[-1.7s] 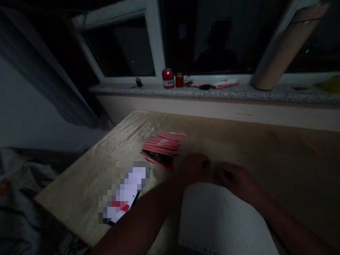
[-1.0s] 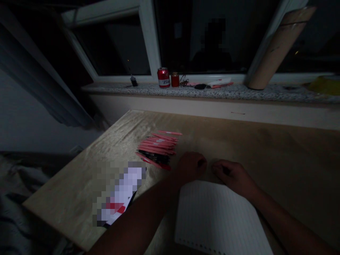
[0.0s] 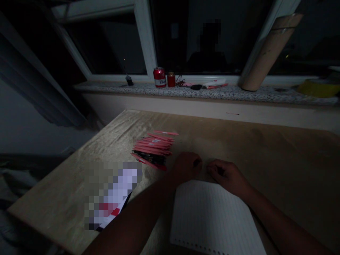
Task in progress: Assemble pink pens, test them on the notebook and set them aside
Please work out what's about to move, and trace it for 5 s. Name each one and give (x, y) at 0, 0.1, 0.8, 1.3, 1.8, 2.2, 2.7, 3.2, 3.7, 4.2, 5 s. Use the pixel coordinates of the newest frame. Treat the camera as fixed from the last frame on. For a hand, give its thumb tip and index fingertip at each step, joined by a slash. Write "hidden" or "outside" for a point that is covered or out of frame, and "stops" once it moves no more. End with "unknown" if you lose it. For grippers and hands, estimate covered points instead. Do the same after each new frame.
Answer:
pink pen: (168, 133) (168, 133) (168, 133) (168, 132) (168, 132) (182, 139) (199, 148) (208, 146) (209, 147) (208, 154) (207, 153)
left hand: (201, 165)/(200, 165) (201, 165)/(200, 165) (199, 166)/(198, 167) (196, 167)/(195, 169) (197, 167)/(198, 168) (197, 166)/(197, 167) (202, 156)/(198, 158) (209, 158)/(203, 158) (209, 158)/(203, 158) (198, 155)/(196, 154) (200, 153)/(199, 152)
right hand: (210, 169)/(210, 174) (210, 169)/(209, 173) (202, 152)/(201, 156) (175, 135)/(177, 135) (177, 134)/(178, 135) (190, 142)/(191, 143) (208, 158)/(207, 158) (212, 161)/(207, 157) (216, 157)/(210, 155) (214, 157)/(210, 153) (210, 157)/(207, 154)

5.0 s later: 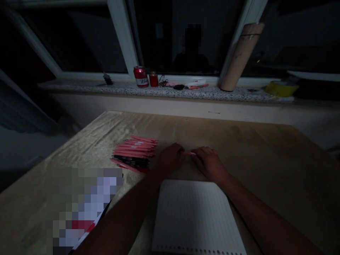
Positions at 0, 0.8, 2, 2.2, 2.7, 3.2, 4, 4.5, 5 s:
pink pen: (191, 153) (191, 153) (192, 152) (194, 151) (202, 148) (205, 154) stops
left hand: (184, 154)/(184, 153) (184, 149)/(182, 153) (184, 149)/(183, 154) (182, 147)/(181, 154) (189, 152)/(185, 157) (191, 160)/(189, 157) stops
right hand: (194, 157)/(192, 154) (194, 157)/(194, 156) (194, 156)/(194, 154) (196, 154)/(196, 151) (219, 138)/(211, 141) (227, 141)/(217, 155) (227, 142)/(217, 156) (225, 142)/(217, 156) (226, 142)/(217, 153)

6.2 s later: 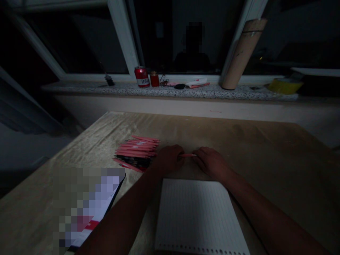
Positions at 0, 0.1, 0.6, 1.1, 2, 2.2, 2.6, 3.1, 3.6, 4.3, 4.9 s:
left hand: (184, 159)/(183, 156) (185, 158)/(182, 156) (185, 154)/(182, 156) (185, 153)/(182, 158) (185, 151)/(183, 159) stops

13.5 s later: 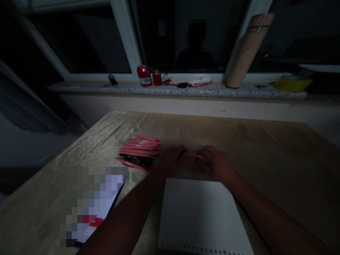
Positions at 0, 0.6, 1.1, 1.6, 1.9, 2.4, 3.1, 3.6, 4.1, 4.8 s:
pink pen: (195, 155) (196, 155) (196, 155) (196, 155) (195, 154) (194, 151) (198, 144) (197, 143) (197, 139) (190, 130)
left hand: (187, 154)/(187, 156) (187, 155)/(186, 156) (188, 152)/(184, 159) (188, 152)/(185, 158) (187, 154)/(186, 154) (188, 151)/(187, 151) (199, 144)/(198, 142) (200, 143)/(198, 143) (199, 142)/(197, 140) (193, 133)/(191, 132)
right hand: (199, 160)/(197, 157) (199, 159)/(197, 157) (199, 160)/(198, 157) (199, 159)/(198, 157) (199, 159)/(198, 156) (198, 157)/(197, 155) (198, 152)/(197, 152) stops

